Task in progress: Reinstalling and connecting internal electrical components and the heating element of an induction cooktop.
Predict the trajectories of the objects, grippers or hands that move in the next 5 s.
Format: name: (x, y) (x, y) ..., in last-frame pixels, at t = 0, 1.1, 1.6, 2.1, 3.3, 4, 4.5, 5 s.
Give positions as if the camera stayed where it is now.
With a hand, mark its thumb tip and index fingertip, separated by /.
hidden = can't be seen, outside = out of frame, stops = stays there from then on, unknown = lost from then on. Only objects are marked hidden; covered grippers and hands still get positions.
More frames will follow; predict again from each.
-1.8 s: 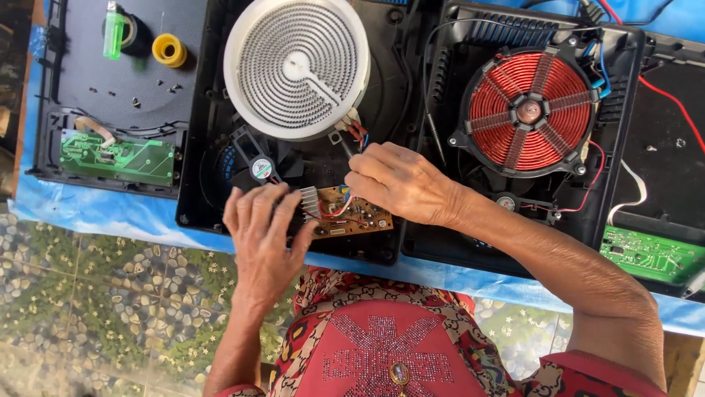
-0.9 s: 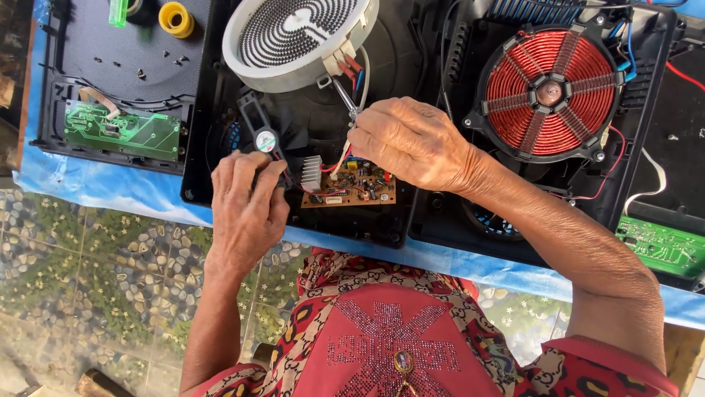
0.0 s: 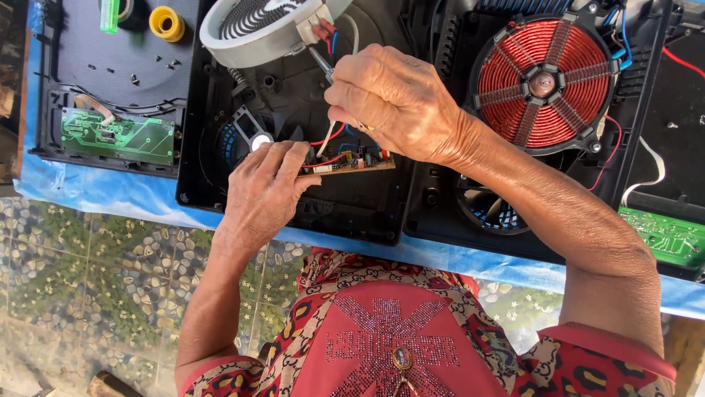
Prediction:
round white heating element: (272, 20) (286, 8) (290, 11) stops
clear-handled tester screwdriver: (328, 71) (361, 76) (378, 77) (383, 90) (413, 196) (410, 194) (464, 102) (431, 49)
brown circuit board with heat sink: (346, 161) (359, 163) (356, 162) (353, 180) (344, 176) (349, 174) stops
black cooling fan with bracket: (260, 142) (267, 155) (264, 148) (272, 155) (260, 153) (256, 160) (260, 170) (311, 185)
left hand: (324, 178)/(306, 149) (325, 198)/(312, 166) (314, 187)/(313, 157) (310, 192)/(317, 170) (316, 195)/(316, 172) (292, 198)/(282, 184) (313, 221)/(297, 190) (347, 130)/(323, 117)
right hand: (327, 108)/(333, 93) (340, 92)/(350, 73) (344, 86)/(357, 69) (367, 110)/(372, 86) (405, 210)/(404, 201) (398, 204)/(399, 200) (475, 105)/(469, 100) (458, 34)/(440, 35)

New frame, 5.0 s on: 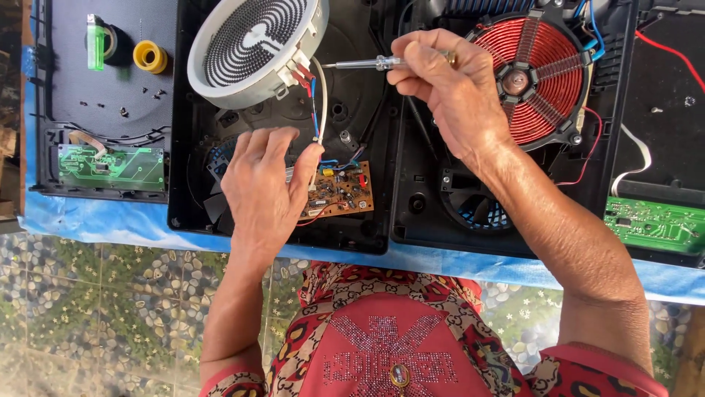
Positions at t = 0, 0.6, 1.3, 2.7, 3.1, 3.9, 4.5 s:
round white heating element: (258, 42) (262, 41) (265, 32) (264, 40) (274, 16) (294, 63) (286, 75)
clear-handled tester screwdriver: (388, 63) (394, 67) (341, 89) (362, 99) (361, 106) (369, 122) (370, 134)
left hand: (316, 147)/(293, 137) (301, 99)/(273, 110) (258, 79)/(263, 105) (261, 89)/(273, 107) (234, 73)/(252, 96) (316, 118)/(315, 121) (332, 143)/(323, 150)
right hand: (411, 47)/(397, 48) (419, 52)/(402, 54) (352, 94)/(340, 72) (371, 111)/(364, 84) (367, 119)/(359, 91) (376, 134)/(367, 101) (378, 137)/(365, 102)

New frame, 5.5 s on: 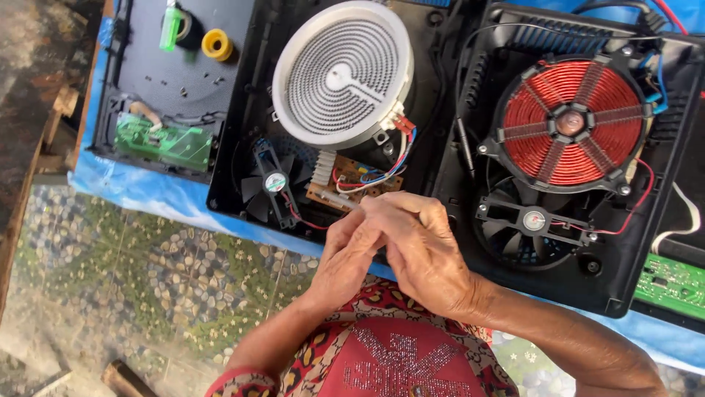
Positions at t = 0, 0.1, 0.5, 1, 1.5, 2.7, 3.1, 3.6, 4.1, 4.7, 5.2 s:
clear-handled tester screwdriver: (346, 202) (338, 207) (403, 214) (397, 214) (397, 212) (196, 113) (394, 126) (474, 176) (594, 89) (558, 78) (569, 98)
brown circuit board with heat sink: (352, 182) (352, 182) (352, 182) (356, 185) (355, 186) (355, 183) (355, 183) (355, 183) (355, 183) (355, 183) (337, 181)
left hand: (374, 218)/(401, 224) (367, 216)/(392, 228) (398, 235)/(383, 239) (387, 229)/(375, 222) (382, 227)/(379, 218) (184, 143)/(190, 134) (361, 135)/(359, 126) (477, 179)/(494, 140) (393, 162)/(398, 139) (280, 165)/(285, 158) (281, 186)/(285, 181)
right hand: (385, 229)/(368, 212) (387, 226)/(375, 203) (411, 126)/(418, 108) (394, 130)/(407, 138) (393, 145)/(403, 179) (397, 167)/(405, 156) (413, 190)/(410, 165) (499, 158)/(500, 169) (599, 120)/(610, 99) (548, 115)/(549, 93) (390, 128)/(399, 134)

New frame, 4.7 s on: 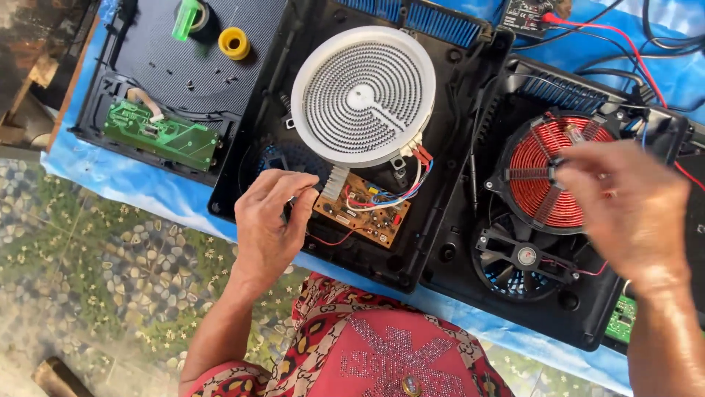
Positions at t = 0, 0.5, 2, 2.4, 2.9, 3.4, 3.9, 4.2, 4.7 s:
round white heating element: (362, 98) (360, 96) (362, 94) (362, 94) (362, 94) (366, 84) stops
clear-handled tester screwdriver: (577, 141) (589, 162) stops
left hand: (312, 187)/(317, 181) (306, 206)/(311, 202) (377, 218)/(374, 202) (379, 217)/(375, 205) (378, 219)/(374, 204) (328, 201)/(328, 184) (254, 106)/(269, 91) (257, 105)/(281, 86) (275, 101)/(283, 83)
right hand: (560, 170)/(564, 151) (414, 160)/(417, 165) (393, 154)/(402, 168) (386, 157)/(399, 170) (390, 153)/(392, 162) (402, 147)/(400, 155) (408, 153)/(409, 155) stops

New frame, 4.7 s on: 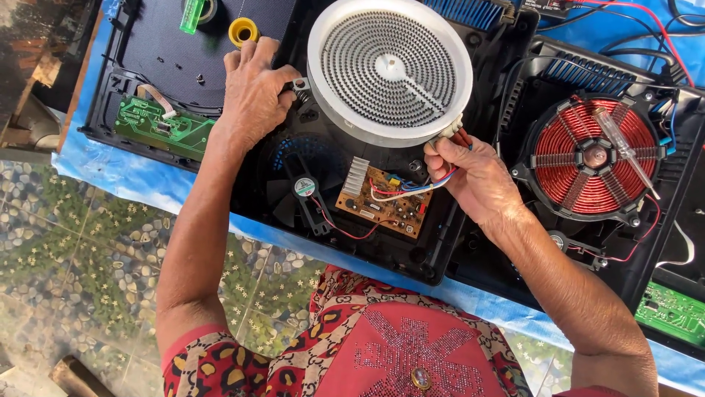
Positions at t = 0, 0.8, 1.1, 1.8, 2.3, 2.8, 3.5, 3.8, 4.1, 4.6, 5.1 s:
left hand: (289, 94)/(297, 75) (303, 105)/(299, 90) (313, 98)/(300, 88) (310, 103)/(306, 100) (314, 104)/(310, 106) (301, 108)/(304, 103) (307, 122)/(315, 102) (308, 121)/(310, 100) (303, 115)/(307, 106) (306, 111)/(305, 107) (308, 130)/(303, 111)

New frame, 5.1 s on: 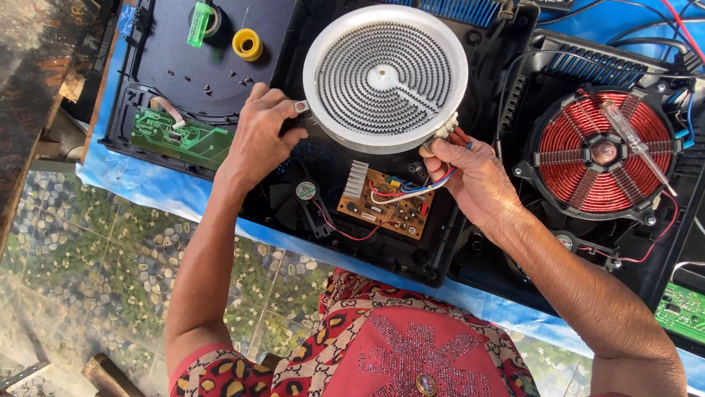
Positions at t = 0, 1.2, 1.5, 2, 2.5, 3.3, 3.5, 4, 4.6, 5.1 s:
round white heating element: (384, 78) (391, 80) (388, 80) (388, 81) (404, 84) (410, 88) (395, 90) stops
left hand: (307, 134)/(301, 116) (298, 116)/(302, 104) (291, 119)/(291, 109) (302, 121)/(299, 113) (422, 86)/(422, 42) (409, 20)/(412, 16) outside/(391, 4) outside/(410, 15) (411, 6)/(410, 18) (425, 12)/(408, 14)
right hand: (431, 142)/(429, 144) (433, 148)/(429, 152) (430, 145)/(428, 149) (424, 142)/(424, 150) (430, 158)/(428, 150) (447, 185)/(460, 143) (451, 185)/(459, 143) (451, 187)/(460, 139) (455, 190)/(463, 138) (460, 186)/(464, 137)

